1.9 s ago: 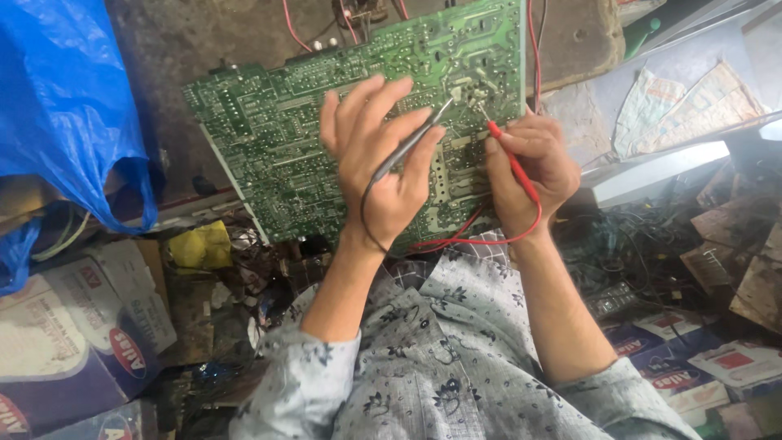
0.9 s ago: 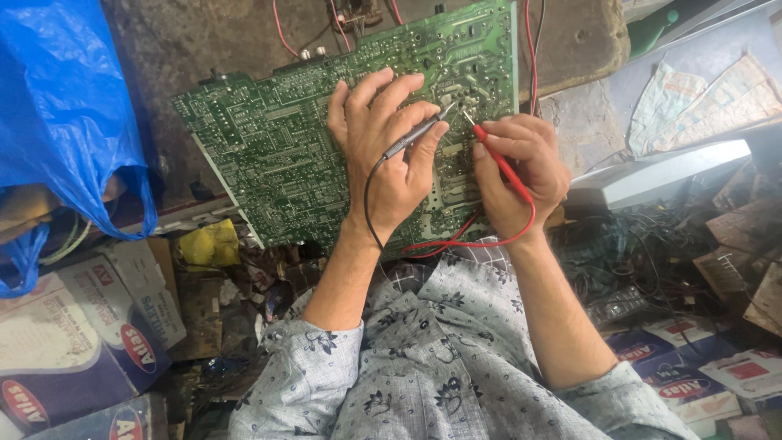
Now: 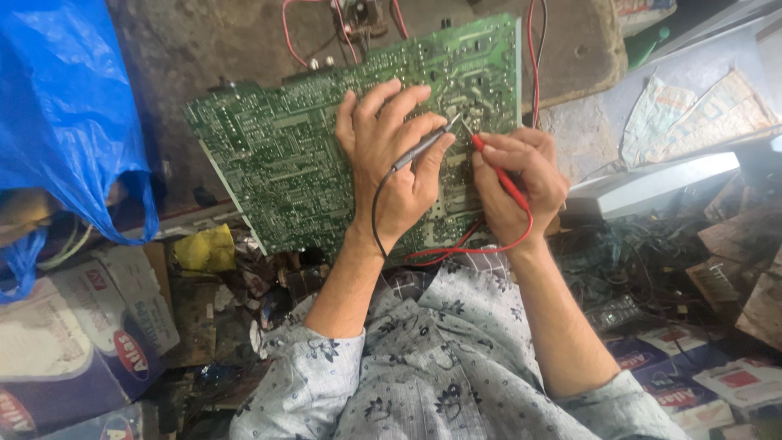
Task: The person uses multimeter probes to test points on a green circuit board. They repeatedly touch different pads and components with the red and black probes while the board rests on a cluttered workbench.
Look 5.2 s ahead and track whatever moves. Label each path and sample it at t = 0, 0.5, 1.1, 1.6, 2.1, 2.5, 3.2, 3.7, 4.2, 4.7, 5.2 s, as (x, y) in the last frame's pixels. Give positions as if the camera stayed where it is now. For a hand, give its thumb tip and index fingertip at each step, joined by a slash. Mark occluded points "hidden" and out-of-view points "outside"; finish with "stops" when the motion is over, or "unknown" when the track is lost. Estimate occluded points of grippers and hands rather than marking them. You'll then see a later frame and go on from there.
red multimeter probe: (501, 174) (502, 174) (512, 167) (512, 166) (511, 163) (510, 160) (503, 161) (521, 165) (516, 166) stops
black multimeter probe: (420, 147) (422, 144) (417, 142) (419, 143) (418, 143) (420, 144) (421, 146) (417, 139) (420, 127) (420, 133) (424, 135)
left hand: (454, 137)/(442, 124) (452, 135)/(441, 123) (449, 135)/(438, 125) (449, 135)/(438, 125) (450, 134)/(439, 124) (450, 135)/(439, 124) (450, 136)/(439, 124) (451, 131)/(437, 121) (456, 120)/(440, 111) stops
right hand: (479, 151)/(488, 152) (478, 150)/(487, 151) (489, 146)/(498, 146) (488, 147)/(497, 145) (486, 144)/(497, 142) (485, 142)/(494, 138) (478, 145)/(485, 140) (497, 143)/(505, 148) (492, 144)/(501, 149) (486, 144)/(497, 146) (487, 141)/(496, 144)

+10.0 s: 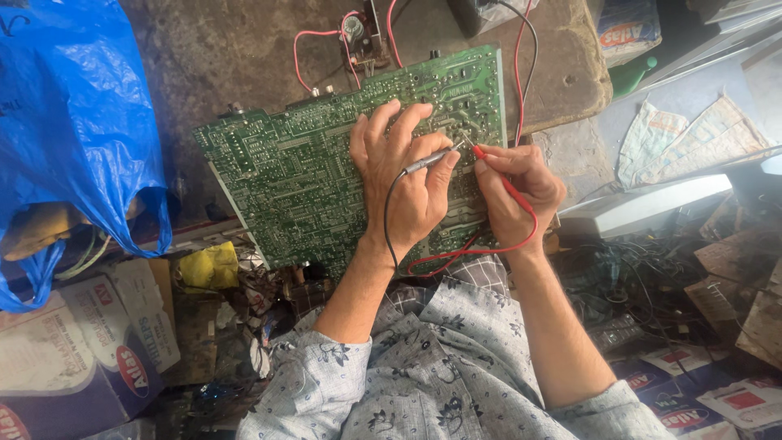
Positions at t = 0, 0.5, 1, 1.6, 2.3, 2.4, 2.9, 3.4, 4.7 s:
red multimeter probe: (503, 181) (503, 183) (521, 185) (516, 191) (512, 190) (512, 187) (520, 187) (515, 189) (524, 181)
black multimeter probe: (429, 160) (430, 160) (426, 143) (426, 107) (416, 97) (422, 100) (430, 110) (438, 118) (441, 190)
left hand: (457, 153)/(447, 140) (457, 153)/(446, 141) (459, 137)/(445, 126) (462, 114)/(443, 109) (454, 108)/(441, 104) (457, 114)/(443, 109) (467, 127)/(450, 118) (470, 131)/(455, 121) (460, 168)/(450, 155)
right hand: (483, 163)/(488, 163) (481, 163)/(486, 161) (502, 165)/(508, 165) (494, 170)/(506, 168) (489, 162)/(496, 166) (491, 161)/(497, 167) (496, 164)/(505, 171) (493, 166)/(499, 172) (500, 161)/(506, 163)

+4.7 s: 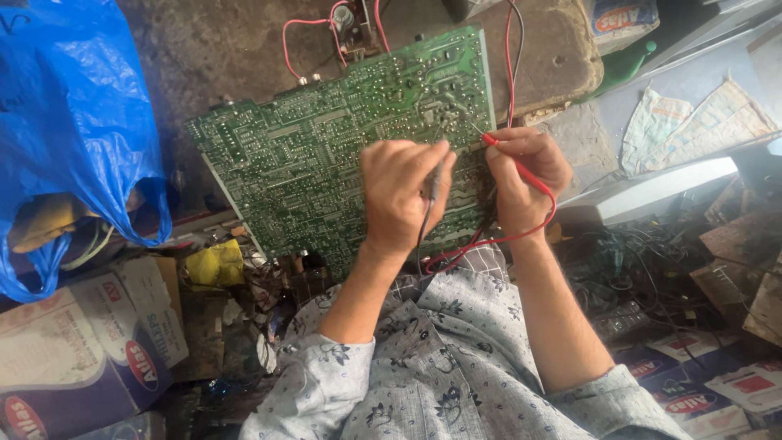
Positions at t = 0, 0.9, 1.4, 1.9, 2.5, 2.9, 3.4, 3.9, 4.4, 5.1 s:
red multimeter probe: (520, 169) (509, 160) (508, 163) (505, 167) (512, 170) (505, 168) (502, 167) (500, 166) (499, 170) (505, 168)
black multimeter probe: (436, 178) (445, 186) (448, 189) stops
left hand: (455, 156)/(445, 143) (459, 163)/(450, 165) (461, 164)/(453, 168) stops
right hand: (496, 150)/(502, 151) (486, 142)/(495, 144) (486, 144)/(494, 145) (484, 147)/(491, 151) stops

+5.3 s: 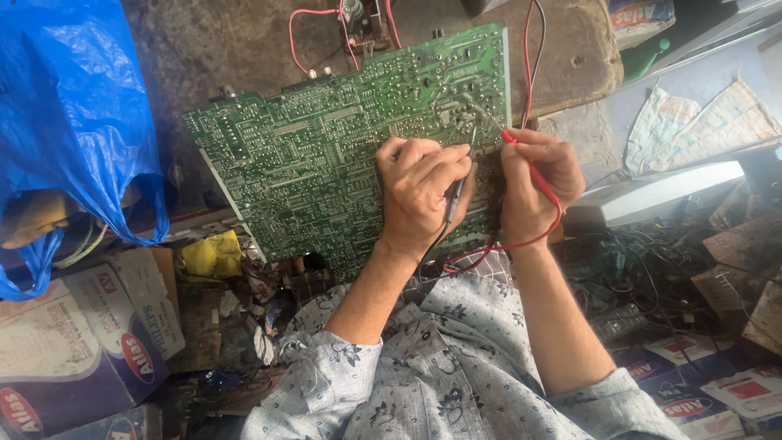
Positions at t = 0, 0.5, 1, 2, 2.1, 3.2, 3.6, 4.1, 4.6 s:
red multimeter probe: (533, 170) (519, 166) (513, 169) (502, 151) (503, 149) (526, 172) (533, 171) (539, 167) (542, 167)
black multimeter probe: (457, 192) (455, 193) (454, 197) (448, 168) (449, 169) (443, 82) (452, 90) (461, 82) (468, 82)
left hand: (472, 167)/(465, 172) (472, 168)/(464, 173) (468, 170)/(463, 170) (461, 160)/(452, 162) (464, 159)/(454, 160) (482, 108)/(465, 94) (486, 115)/(469, 97) (490, 109)/(477, 90) (494, 110)/(481, 91)
right hand: (509, 146)/(518, 153) (495, 146)/(507, 150) (490, 152)/(495, 152) (481, 140)/(487, 134) (481, 138)/(489, 132) (503, 149)/(512, 144) (508, 149)/(516, 143) (514, 149)/(517, 143) (515, 148)/(514, 144)

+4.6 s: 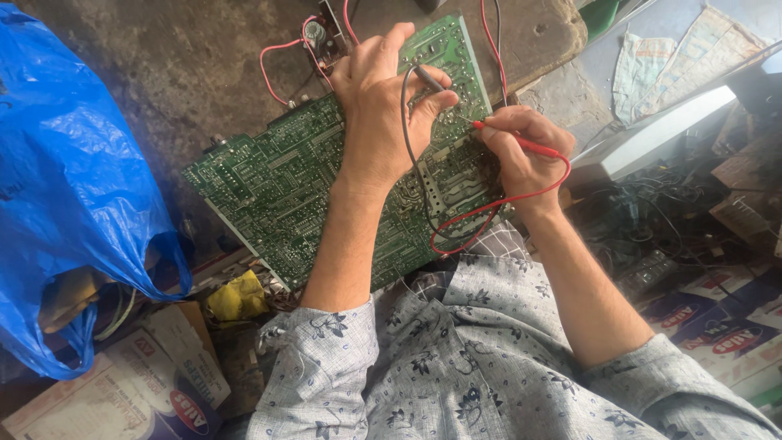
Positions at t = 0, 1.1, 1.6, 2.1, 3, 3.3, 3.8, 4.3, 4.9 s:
red multimeter probe: (522, 142) (525, 132) (521, 135) (493, 109) (467, 117) (462, 117) (451, 128) (454, 125) (455, 114)
black multimeter probe: (430, 79) (401, 32) (339, 87) (340, 106) (351, 139) (361, 151) (368, 157) (363, 153) (361, 148)
left hand: (461, 100)/(445, 85) (447, 39)/(430, 34) (378, 62)/(360, 58) (364, 84)/(349, 75) (372, 122)/(363, 117) (376, 128)/(371, 121) (383, 133)/(377, 131) (378, 129)/(370, 126) (378, 123)/(369, 118)
right hand: (492, 130)/(490, 127) (504, 116)/(507, 110) (499, 119)/(504, 109) (469, 101)/(474, 91) (441, 103)/(445, 99) (436, 102)/(443, 101) (428, 113)/(431, 110) (431, 111)/(435, 107) (432, 101)/(435, 97)

